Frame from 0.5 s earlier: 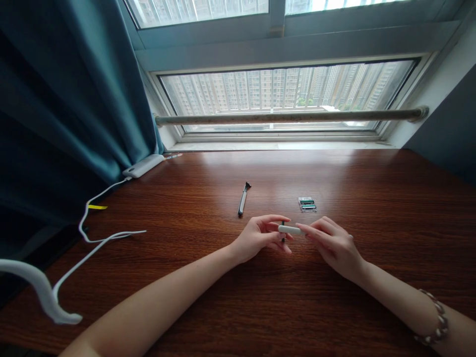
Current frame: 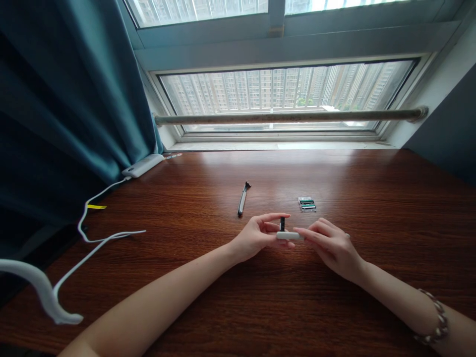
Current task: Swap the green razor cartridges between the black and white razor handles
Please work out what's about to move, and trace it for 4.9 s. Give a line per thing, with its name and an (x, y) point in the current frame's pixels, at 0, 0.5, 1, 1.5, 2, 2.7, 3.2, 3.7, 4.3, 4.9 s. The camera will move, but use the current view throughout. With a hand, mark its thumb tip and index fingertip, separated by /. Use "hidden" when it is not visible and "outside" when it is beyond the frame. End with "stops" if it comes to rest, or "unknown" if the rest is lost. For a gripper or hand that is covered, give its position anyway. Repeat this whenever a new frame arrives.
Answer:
white toothbrush: (300, 238) (302, 238) (302, 236) (305, 228) (305, 229) (305, 229) (303, 231) (305, 225) (304, 234) (301, 235)
left hand: (287, 240)/(291, 216) (285, 244)/(290, 217) (283, 245)/(291, 217) (282, 242)/(292, 219) (284, 235)/(290, 229) (283, 234)/(284, 225) (284, 239)/(282, 210) (285, 244)/(284, 213) (284, 244)/(281, 210) (288, 240)/(296, 228)
right hand: (312, 241)/(297, 229) (312, 242)/(296, 231) (314, 240)/(299, 229) (316, 234)/(303, 222) (314, 235)/(302, 222) (315, 237)/(302, 224) (313, 235)/(300, 223) (314, 233)/(302, 221) (313, 239)/(298, 229) (312, 241)/(297, 229)

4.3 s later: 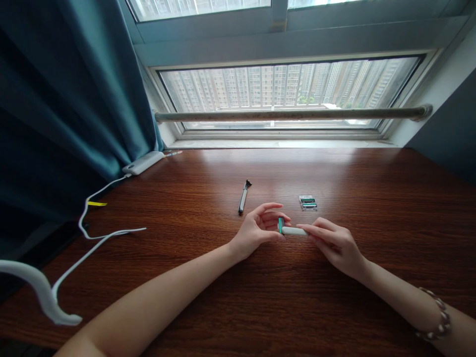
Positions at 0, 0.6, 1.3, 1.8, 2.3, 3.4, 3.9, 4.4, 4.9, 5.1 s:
white toothbrush: (305, 232) (302, 233) (307, 226) (304, 234) (305, 226) (306, 230) (310, 223) (305, 226) (308, 221) (304, 229)
left hand: (285, 242)/(282, 208) (289, 238)/(297, 226) (288, 236)/(299, 230) (288, 237)/(294, 224) (290, 249)/(281, 227) (287, 237)/(291, 217) (287, 238)/(288, 228) (284, 232)/(286, 220) (285, 237)/(285, 211) (286, 240)/(284, 212)
right hand: (314, 238)/(299, 227) (313, 239)/(298, 228) (316, 233)/(303, 221) (315, 240)/(301, 228) (315, 235)/(302, 222) (315, 236)/(303, 223) (317, 231)/(305, 218) (315, 233)/(303, 221) (316, 231)/(305, 218) (315, 234)/(302, 221)

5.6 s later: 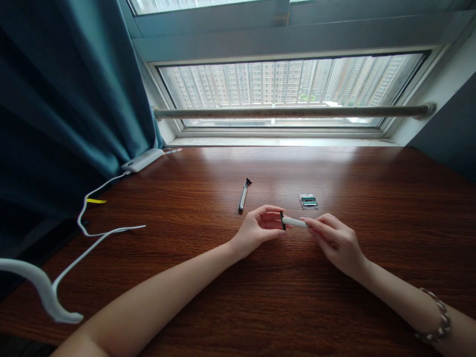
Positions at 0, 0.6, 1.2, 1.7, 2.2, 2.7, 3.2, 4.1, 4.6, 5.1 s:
green razor cartridge: (283, 220) (283, 220) (281, 218) (282, 222) (284, 223) (282, 218) (278, 214) (271, 211) (281, 200) (277, 206)
left hand: (286, 235)/(284, 214) (285, 235)/(286, 212) (285, 234)/(284, 212) (286, 236)/(287, 213) (287, 239)/(289, 217) (283, 227)/(285, 213) (274, 211)/(282, 212) (263, 203)/(276, 211) (275, 216)/(277, 206) (279, 220)/(277, 203)
right hand: (314, 232)/(302, 220) (316, 228)/(305, 217) (314, 234)/(302, 222) (315, 229)/(304, 217) (316, 230)/(304, 216) (315, 224)/(306, 213) (319, 225)/(305, 213) (275, 215)/(270, 204) (281, 209)/(280, 204) (277, 215)/(276, 207)

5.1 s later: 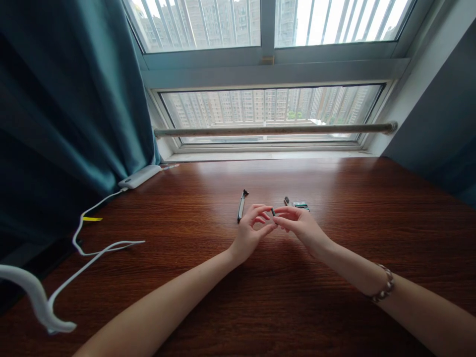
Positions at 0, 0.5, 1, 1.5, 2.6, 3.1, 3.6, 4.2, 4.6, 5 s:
black and silver razor handle: (242, 206) (242, 206) (242, 206) (242, 206) (249, 202) (262, 212) (265, 215) (259, 218) (259, 218) (267, 224)
green razor cartridge: (273, 212) (273, 212) (271, 215) (270, 217) hidden hidden hidden (273, 219) (274, 221) (283, 202)
left hand: (275, 224)/(273, 209) (271, 219)/(272, 206) (265, 211)/(270, 217) (268, 214)/(273, 221) (250, 205)/(247, 210) (265, 217)/(259, 219) (272, 223)/(267, 222) (270, 218)/(273, 229) (272, 220)/(275, 230) (264, 211)/(279, 226)

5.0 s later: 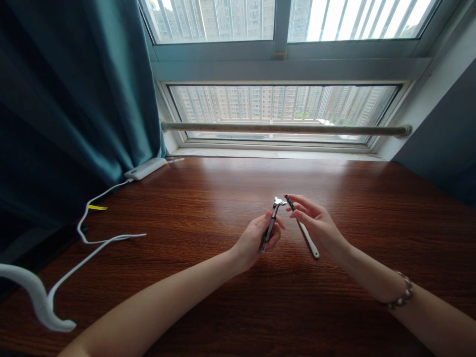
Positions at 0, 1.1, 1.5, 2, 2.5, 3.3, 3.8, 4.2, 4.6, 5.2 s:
black and silver razor handle: (271, 224) (277, 232) (278, 233) (279, 236) (279, 236) (277, 236) (276, 235) (275, 232) (274, 232) (268, 230)
green razor cartridge: (289, 202) (288, 211) (288, 211) (290, 214) (289, 214) (287, 213) (288, 212) (288, 210) (286, 209) (278, 205)
left hand: (269, 211)/(283, 227) (278, 223)/(282, 240) (280, 223)/(285, 238) (281, 225)/(285, 242) (281, 225)/(285, 242) (279, 223)/(285, 240) (282, 224)/(285, 236) (284, 226)/(284, 232) (282, 224)/(283, 231) (277, 218)/(276, 226)
right hand: (293, 214)/(287, 199) (296, 221)/(279, 206) (296, 220)/(280, 206) (298, 224)/(282, 209) (297, 225)/(281, 210) (297, 221)/(281, 207) (294, 220)/(281, 208) (295, 213)/(282, 206) (293, 213)/(281, 207) (299, 201)/(290, 197)

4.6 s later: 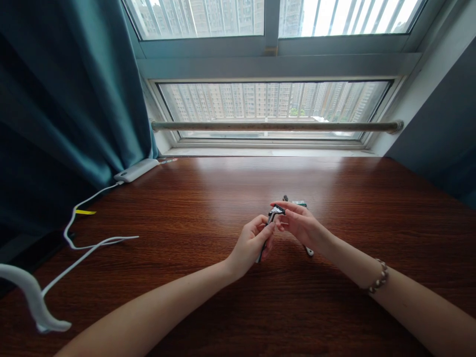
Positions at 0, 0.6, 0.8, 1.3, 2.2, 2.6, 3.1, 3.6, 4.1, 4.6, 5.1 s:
white toothbrush: (298, 226) (298, 226) (298, 226) (298, 226) (298, 226) (298, 226) (370, 218) (387, 216) (404, 221) (402, 221) (433, 235)
black and silver razor handle: (266, 232) (260, 231) (255, 228) (253, 225) (294, 227) (314, 232) (336, 227) (332, 232) (331, 232) (333, 233) (332, 226)
green razor cartridge: (278, 208) (270, 205) (261, 203) (259, 202) (299, 206) (319, 208) (340, 204) (334, 203) (330, 201) (331, 203) (328, 198)
clear case of green cartridges: (300, 204) (300, 204) (300, 204) (304, 207) (405, 213) stops
left hand: (274, 224)/(276, 230) (269, 218)/(269, 226) (262, 212)/(263, 221) (268, 220)/(261, 221) (304, 218)/(305, 218) (326, 225)/(326, 225) (345, 215)/(345, 220) (341, 216)/(342, 222) (334, 209)/(333, 221) (337, 213)/(339, 223) (336, 209)/(335, 214)
right hand: (286, 212)/(274, 206) (292, 200)/(283, 196) (296, 195)/(294, 188) (302, 214)/(296, 195) (400, 218)/(388, 195) (332, 229)/(334, 231) (373, 221)/(369, 223) (393, 221)/(384, 222) (408, 226)/(399, 223) (399, 223)/(392, 220) (334, 234)/(335, 216)

